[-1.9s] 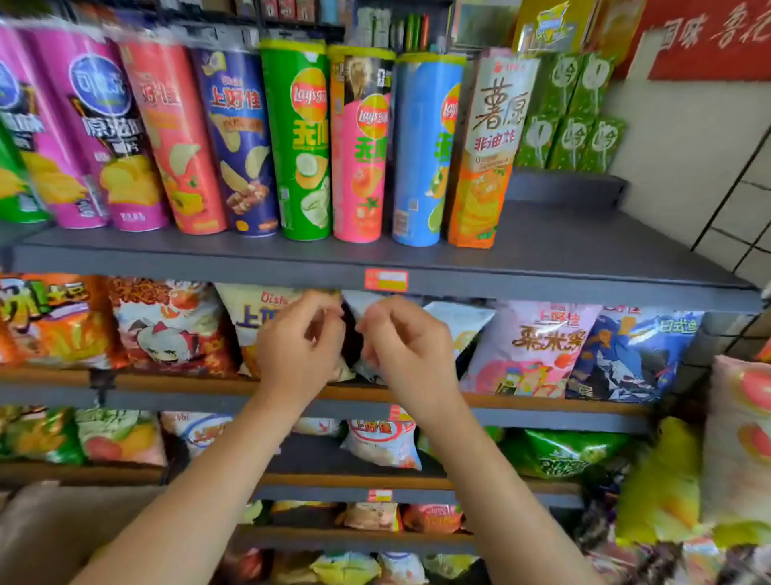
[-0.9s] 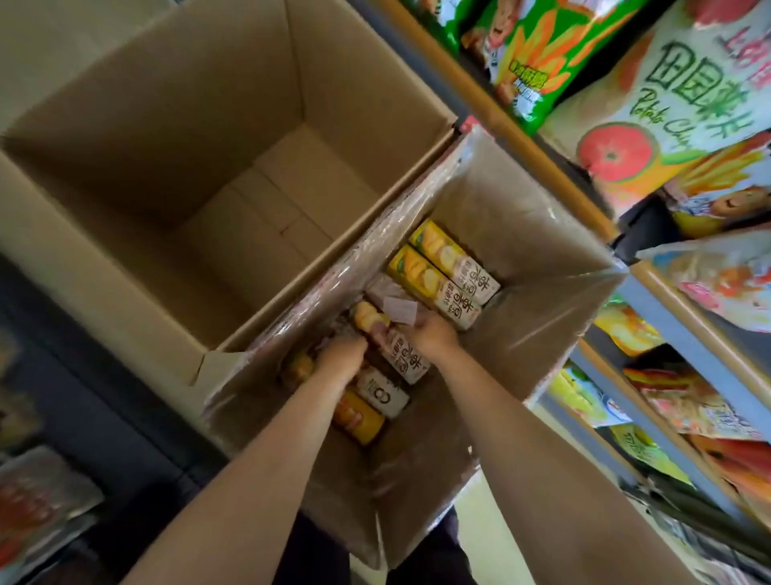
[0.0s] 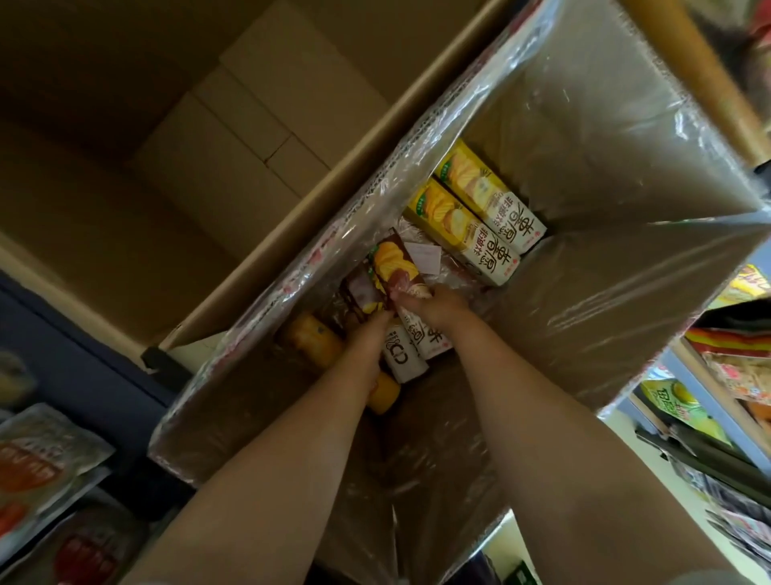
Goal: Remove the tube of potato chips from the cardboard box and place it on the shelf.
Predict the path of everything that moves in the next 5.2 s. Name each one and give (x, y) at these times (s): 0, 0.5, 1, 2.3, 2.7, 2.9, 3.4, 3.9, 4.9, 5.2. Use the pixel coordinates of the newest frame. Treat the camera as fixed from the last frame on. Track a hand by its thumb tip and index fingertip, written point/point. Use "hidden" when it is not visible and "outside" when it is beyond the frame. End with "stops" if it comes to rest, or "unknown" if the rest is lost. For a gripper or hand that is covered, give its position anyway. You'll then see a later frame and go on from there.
brown and white chip carton: (385, 328) (441, 314) hidden hidden hidden hidden hidden hidden hidden hidden
brown and white chip carton: (410, 296) (480, 275) outside hidden hidden hidden hidden hidden hidden hidden
left hand: (392, 306)/(375, 313) (451, 283)/(416, 271) unknown
right hand: (388, 292)/(425, 290) (474, 252)/(484, 274) unknown

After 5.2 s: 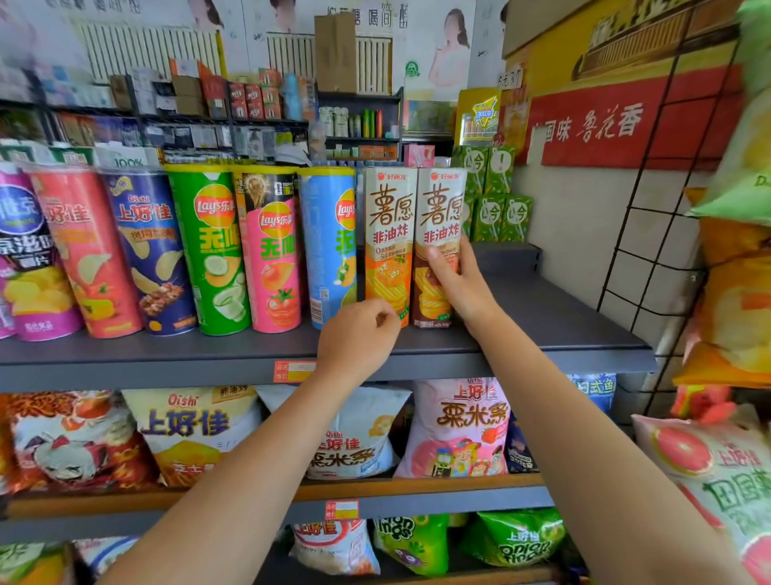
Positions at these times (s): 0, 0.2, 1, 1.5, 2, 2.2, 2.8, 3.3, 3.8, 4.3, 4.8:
left hand: (391, 311)/(398, 319) (392, 311)/(398, 320) outside outside outside outside outside outside outside outside outside
right hand: (420, 247)/(439, 228) (419, 246)/(439, 228) outside outside outside outside outside outside outside outside outside

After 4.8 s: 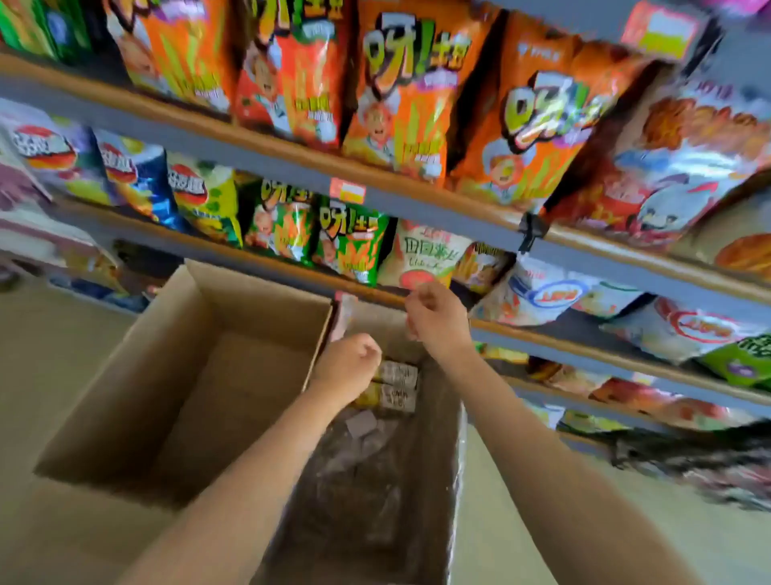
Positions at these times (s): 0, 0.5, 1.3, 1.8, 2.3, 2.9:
yellow and white chip carton: (385, 397) (385, 397) (367, 415) (391, 391) (737, 550) outside
yellow and white chip carton: (393, 373) (393, 373) (377, 391) (444, 385) outside outside
left hand: (375, 348)/(382, 357) (353, 433)/(365, 438) (359, 393)/(376, 398) (413, 363)/(397, 369) outside/(714, 408) outside
right hand: (413, 300)/(411, 311) (376, 404)/(384, 401) (362, 375)/(385, 374) (437, 376)/(430, 376) outside outside

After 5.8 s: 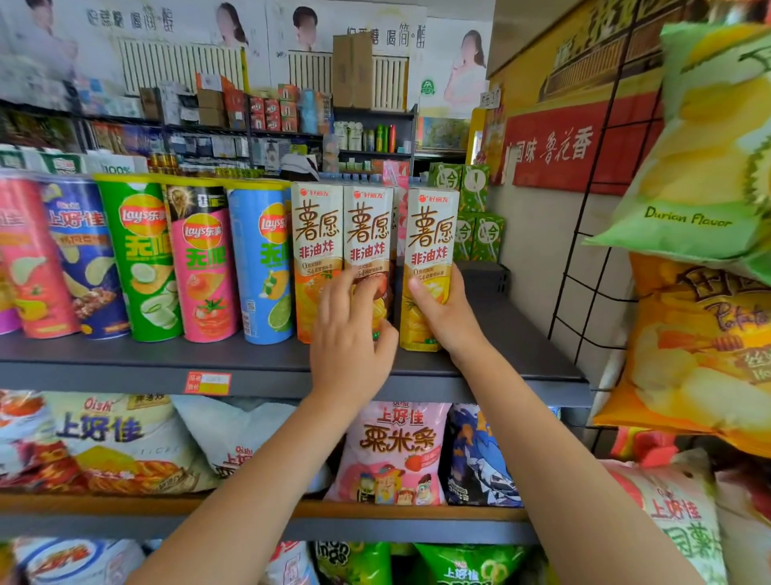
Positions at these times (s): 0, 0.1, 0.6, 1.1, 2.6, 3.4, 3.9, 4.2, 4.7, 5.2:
left hand: (383, 320)/(376, 280) (367, 318)/(356, 264) (350, 312)/(302, 261) (353, 311)/(300, 260) (291, 316)/(247, 297) (137, 338)/(121, 304) (137, 338)/(122, 295) (137, 345)/(121, 297) (133, 344)/(124, 299) (72, 344)/(68, 305)
right hand: (405, 278)/(430, 255) (397, 276)/(421, 255) (393, 277)/(420, 255) (394, 272)/(417, 258) (307, 331)/(295, 337) (243, 360)/(268, 333) (196, 354)/(222, 333) (143, 349)/(181, 308) (140, 347)/(182, 313) (110, 356)/(150, 331)

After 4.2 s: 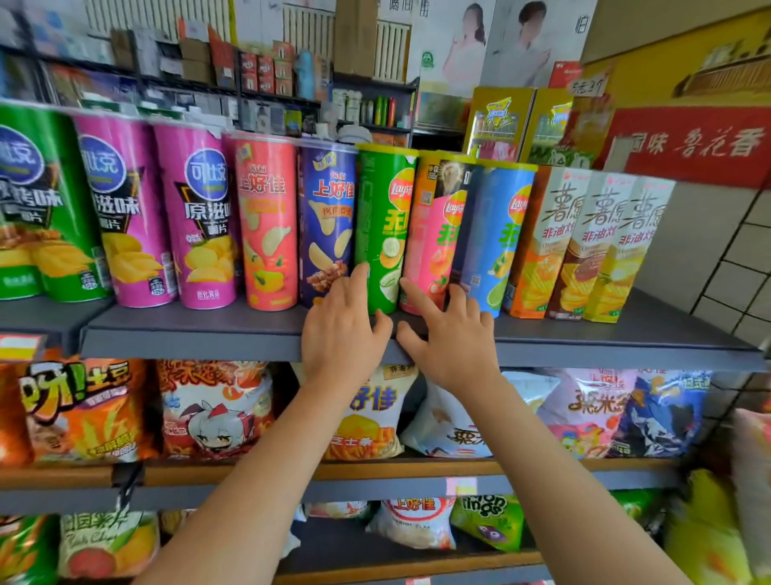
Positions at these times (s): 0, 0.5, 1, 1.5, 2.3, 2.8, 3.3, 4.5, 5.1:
left hand: (378, 317)/(358, 270) (381, 316)/(364, 272) (319, 317)/(303, 277) (318, 315)/(305, 282) (280, 309)/(284, 270) (279, 316)/(279, 282) (232, 302)/(203, 242) (213, 390)/(187, 321) outside
right hand: (402, 321)/(408, 283) (400, 320)/(418, 287) (365, 328)/(380, 304) (349, 315)/(363, 285) (295, 319)/(310, 288) (309, 318)/(318, 290) (256, 319)/(267, 286) (266, 371)/(293, 334) (85, 344)/(118, 304)

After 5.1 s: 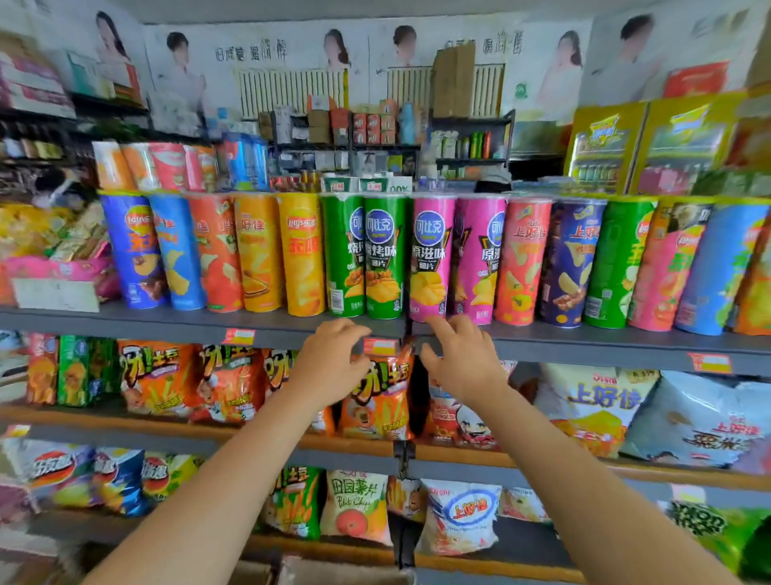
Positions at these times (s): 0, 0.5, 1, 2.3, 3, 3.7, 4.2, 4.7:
left hand: (364, 351)/(368, 326) (376, 326)/(383, 286) (394, 315)/(394, 277) (357, 319)/(348, 287) (256, 316)/(250, 286) (277, 283)/(235, 243) (276, 281)/(237, 250) (236, 284)/(199, 263)
right hand: (425, 344)/(431, 319) (406, 320)/(416, 297) (417, 308)/(422, 276) (365, 314)/(371, 282) (273, 321)/(284, 295) (281, 303)/(292, 284) (283, 305)/(283, 273) (286, 280)/(319, 283)

